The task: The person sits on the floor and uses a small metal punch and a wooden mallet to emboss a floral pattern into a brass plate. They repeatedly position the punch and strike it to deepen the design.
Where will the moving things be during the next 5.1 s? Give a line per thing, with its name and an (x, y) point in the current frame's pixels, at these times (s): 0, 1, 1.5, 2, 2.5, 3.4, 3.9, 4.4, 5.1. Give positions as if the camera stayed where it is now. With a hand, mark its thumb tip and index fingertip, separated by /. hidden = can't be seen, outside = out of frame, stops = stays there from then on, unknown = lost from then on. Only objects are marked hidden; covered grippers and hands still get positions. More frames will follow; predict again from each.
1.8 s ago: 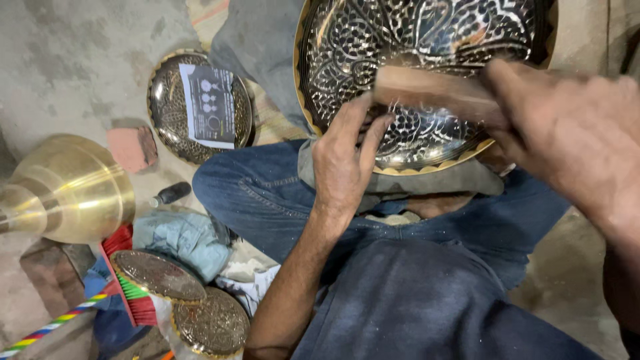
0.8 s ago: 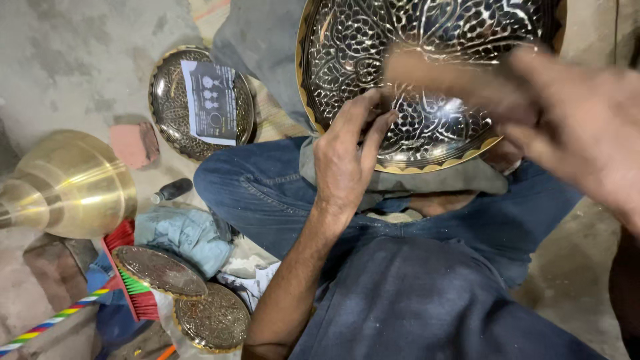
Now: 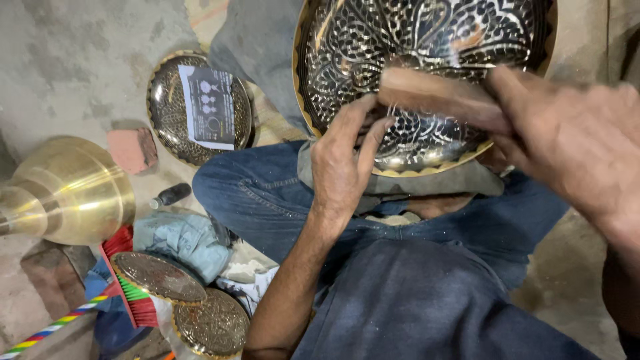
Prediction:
wooden block mallet: (462, 103) (472, 101) (585, 60) (551, 73) (468, 73) (465, 79) (464, 69) (462, 88) (458, 96)
small metal punch: (380, 110) (368, 115) (290, 145) (372, 91) (370, 92) (371, 97) (373, 92) (371, 99) (368, 105)
left hand: (386, 122)/(375, 96) (374, 125)/(361, 100) (298, 149)/(281, 136) (383, 102)/(370, 81) (377, 103)/(362, 77) (378, 106)/(367, 80) (378, 109)/(367, 85) (376, 111)/(367, 84) (374, 114)/(367, 87)
right hand: (494, 137)/(512, 104) (515, 142)/(530, 97) (532, 98)/(567, 83) (522, 104)/(574, 69) (492, 97)/(496, 44) (503, 96)/(517, 60) (486, 107)/(509, 66) (490, 116)/(506, 70) (484, 120)/(505, 93)

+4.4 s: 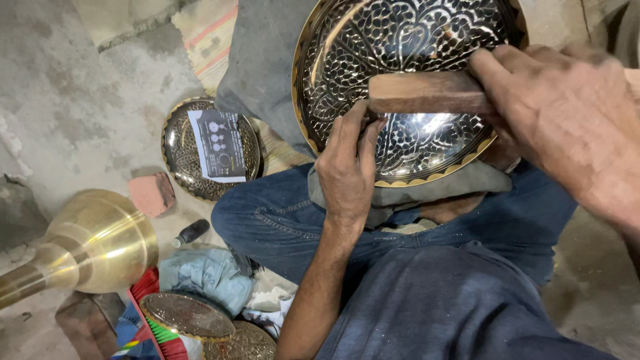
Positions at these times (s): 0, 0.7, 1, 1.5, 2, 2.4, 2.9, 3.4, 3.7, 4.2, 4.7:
wooden block mallet: (455, 93) (453, 101) (449, 91) (498, 45) (450, 69) (446, 79) (450, 85) (448, 110) (455, 99) (464, 85) (456, 92)
right hand: (487, 115)/(494, 71) (482, 120)/(497, 92) (478, 123)/(492, 90) (473, 97)/(476, 58) (472, 118)/(480, 76) (477, 113)/(490, 76) (483, 117)/(491, 96) (485, 132)/(492, 98) (488, 129)/(501, 89) (493, 119)/(513, 86) (486, 123)/(495, 80)

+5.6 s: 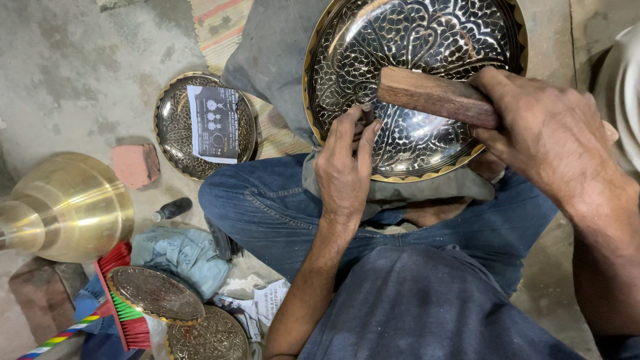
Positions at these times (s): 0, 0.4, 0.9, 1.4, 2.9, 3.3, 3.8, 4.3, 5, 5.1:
large black engraved brass plate: (415, 72) (415, 72) (415, 72) (415, 72) (415, 72) (415, 72) (415, 72) (417, 72) (438, 90) (437, 92)
wooden block mallet: (455, 101) (452, 102) (453, 105) (443, 106) (435, 96) (442, 102) (445, 74) (565, 35) (513, 155) (507, 162)
small metal punch: (367, 113) (367, 114) (365, 115) (364, 117) (360, 124) (360, 126) (367, 117) (325, 147) (363, 86) (354, 86)
left hand: (373, 128)/(362, 110) (374, 128)/(361, 110) (374, 128)/(359, 110) (371, 128)/(356, 109) (370, 129)/(357, 110) (370, 130)/(355, 109) (372, 132)/(359, 112) (341, 146)/(327, 129) (367, 99)/(356, 75) (362, 101)/(350, 78)
right hand: (477, 134)/(490, 101) (476, 134)/(486, 97) (475, 134)/(483, 98) (470, 138)/(475, 95) (474, 110)/(485, 87) (472, 113)/(481, 86) (468, 117)/(485, 84) (524, 70)/(551, 28) (483, 174)/(512, 176) (482, 187)/(516, 182)

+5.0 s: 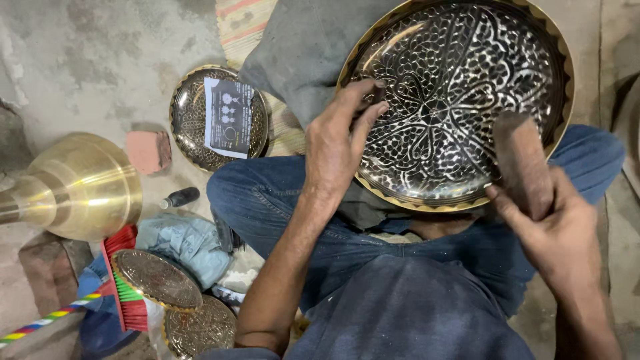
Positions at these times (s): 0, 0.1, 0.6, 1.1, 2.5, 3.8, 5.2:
large black engraved brass plate: (455, 103) (454, 104) (463, 102) (452, 75) (465, 69) stops
wooden block mallet: (526, 175) (519, 182) (572, 126) (608, 35) (446, 69) (451, 50) (454, 107)
small metal punch: (379, 93) (370, 92) (365, 98) (366, 94) (365, 104) stops
left hand: (381, 106)/(373, 81) (377, 108)/(367, 84) (371, 108)/(361, 86) (376, 108)/(363, 87) (373, 117)/(359, 99) (369, 117)/(357, 101) (370, 119)/(359, 96)
right hand: (493, 191)/(523, 196) (491, 205)/(526, 203) (534, 162)/(565, 148) (556, 78)/(586, 73) (478, 80)/(486, 57) (479, 96)/(478, 59) (497, 133)/(492, 78)

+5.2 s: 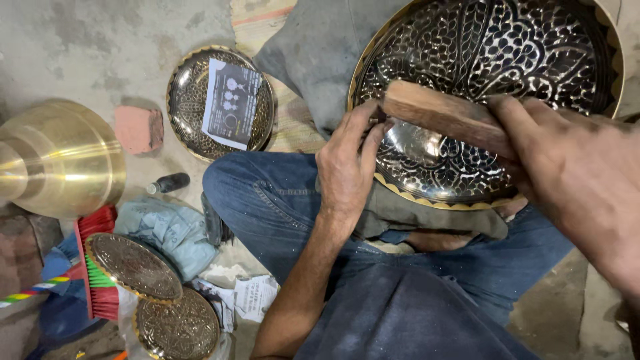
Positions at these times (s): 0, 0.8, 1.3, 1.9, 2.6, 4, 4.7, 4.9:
wooden block mallet: (465, 124) (468, 120) (465, 140) (463, 133) (462, 126) (455, 141) (459, 130) (464, 134)
small metal punch: (380, 114) (384, 112) (380, 113) (377, 121) (384, 118) (382, 130) stops
left hand: (381, 126)/(374, 101) (383, 128)/(375, 103) (381, 125)/(376, 99) (381, 130)/(374, 104) (384, 132)/(379, 107) (383, 139)/(376, 115) stops
right hand: (503, 155)/(507, 101) (504, 165)/(512, 120) (497, 172)/(511, 138) (495, 165)/(506, 127) (493, 169)/(507, 133) (482, 186)/(490, 136) (493, 163)/(500, 108) (494, 159)/(495, 101)

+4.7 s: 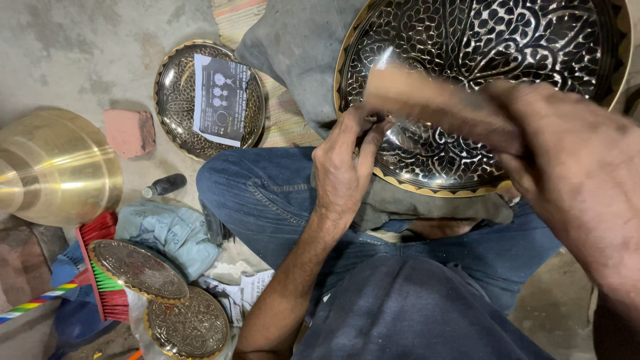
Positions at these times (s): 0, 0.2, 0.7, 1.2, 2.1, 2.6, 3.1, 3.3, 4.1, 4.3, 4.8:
wooden block mallet: (458, 112) (464, 116) (470, 103) (467, 124) (467, 130) (477, 115) (461, 153) (454, 143) (480, 101) (472, 110) (467, 109)
left hand: (380, 128)/(370, 105) (382, 126)/(372, 103) (383, 128)/(375, 104) (385, 127)/(376, 102) (387, 129)/(380, 103) (386, 132)/(383, 109) (377, 127)/(368, 104) (376, 129)/(367, 105) (381, 131)/(370, 107) (381, 130)/(370, 106) (384, 132)/(375, 111)
right hand: (495, 145)/(502, 86) (497, 141)/(496, 78) (505, 152)/(510, 101) (505, 154)/(514, 108) (497, 158)/(502, 116) (490, 169)/(506, 125) (470, 198)/(491, 147) (473, 189)/(490, 141) (477, 158)/(506, 102) (485, 165)/(505, 116) (481, 167)/(496, 130)

